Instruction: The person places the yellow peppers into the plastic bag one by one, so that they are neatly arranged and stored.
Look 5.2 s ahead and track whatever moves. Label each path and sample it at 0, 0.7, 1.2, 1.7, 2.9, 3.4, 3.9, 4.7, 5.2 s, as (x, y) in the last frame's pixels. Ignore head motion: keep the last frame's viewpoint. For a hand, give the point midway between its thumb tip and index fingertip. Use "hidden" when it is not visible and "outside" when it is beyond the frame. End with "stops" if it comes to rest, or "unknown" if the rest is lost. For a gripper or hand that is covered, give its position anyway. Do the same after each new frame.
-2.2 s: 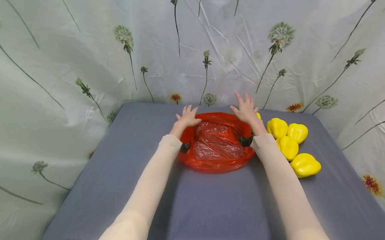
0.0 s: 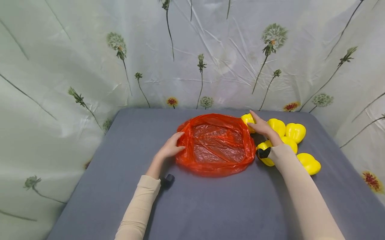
yellow bell pepper: (248, 122) (248, 122) (252, 120) (253, 120) (235, 123) (217, 129) (205, 131) (199, 131) (198, 130)
right hand: (247, 117) (248, 117) (254, 115) (256, 114) (239, 119) (220, 126) (207, 128) (200, 129) (200, 129)

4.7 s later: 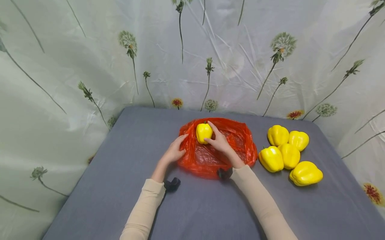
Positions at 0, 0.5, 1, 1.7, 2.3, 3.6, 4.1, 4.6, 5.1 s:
right hand: (205, 130) (205, 130) (208, 133) (229, 137) (253, 138) (276, 146) (274, 149) (265, 152) (265, 156)

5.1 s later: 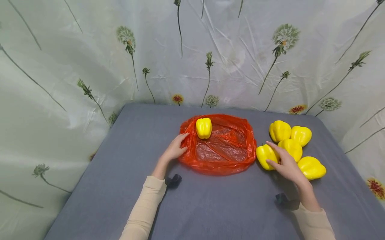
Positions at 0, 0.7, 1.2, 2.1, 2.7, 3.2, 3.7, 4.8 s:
yellow bell pepper: (267, 157) (265, 145) (255, 138) (237, 132) (228, 130) (224, 130) (221, 130) (220, 128)
right hand: (266, 152) (267, 141) (257, 134) (240, 127) (230, 125) (225, 125) (221, 125) (223, 126)

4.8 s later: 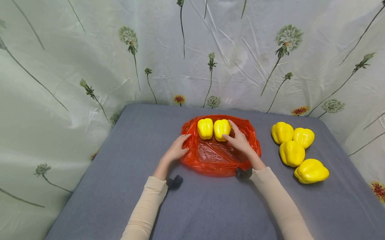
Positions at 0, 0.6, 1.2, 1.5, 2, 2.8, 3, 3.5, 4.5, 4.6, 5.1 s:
yellow bell pepper: (282, 132) (282, 132) (282, 132) (282, 132) (281, 133) (277, 132) (274, 132) (272, 132) (272, 127) (272, 127) (269, 125)
right hand: (225, 127) (238, 128) (262, 122) (276, 119) (284, 121) (283, 124) (277, 124) (271, 126) (273, 121) stops

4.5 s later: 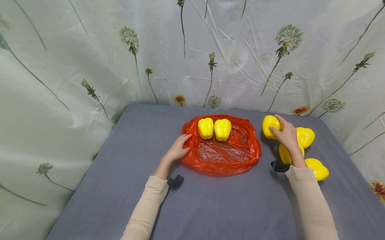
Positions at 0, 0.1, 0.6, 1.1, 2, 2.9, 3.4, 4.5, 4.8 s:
yellow bell pepper: (272, 127) (272, 126) (269, 125) (266, 124) (250, 127) (241, 131) stops
right hand: (273, 120) (274, 120) (271, 118) (269, 119) (254, 123) (244, 127) (242, 127) (248, 133) (253, 136)

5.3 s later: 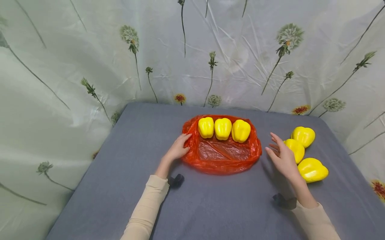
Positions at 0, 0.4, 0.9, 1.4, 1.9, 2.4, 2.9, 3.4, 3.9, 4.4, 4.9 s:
yellow bell pepper: (312, 170) (312, 170) (312, 170) (312, 170) (312, 170) (310, 170) (307, 169) (305, 167) (303, 165) (306, 164) (299, 159)
right hand: (268, 141) (279, 145) (301, 154) (319, 162) (333, 173) (326, 176) (320, 168) (315, 164) (311, 164) (313, 162) (304, 159)

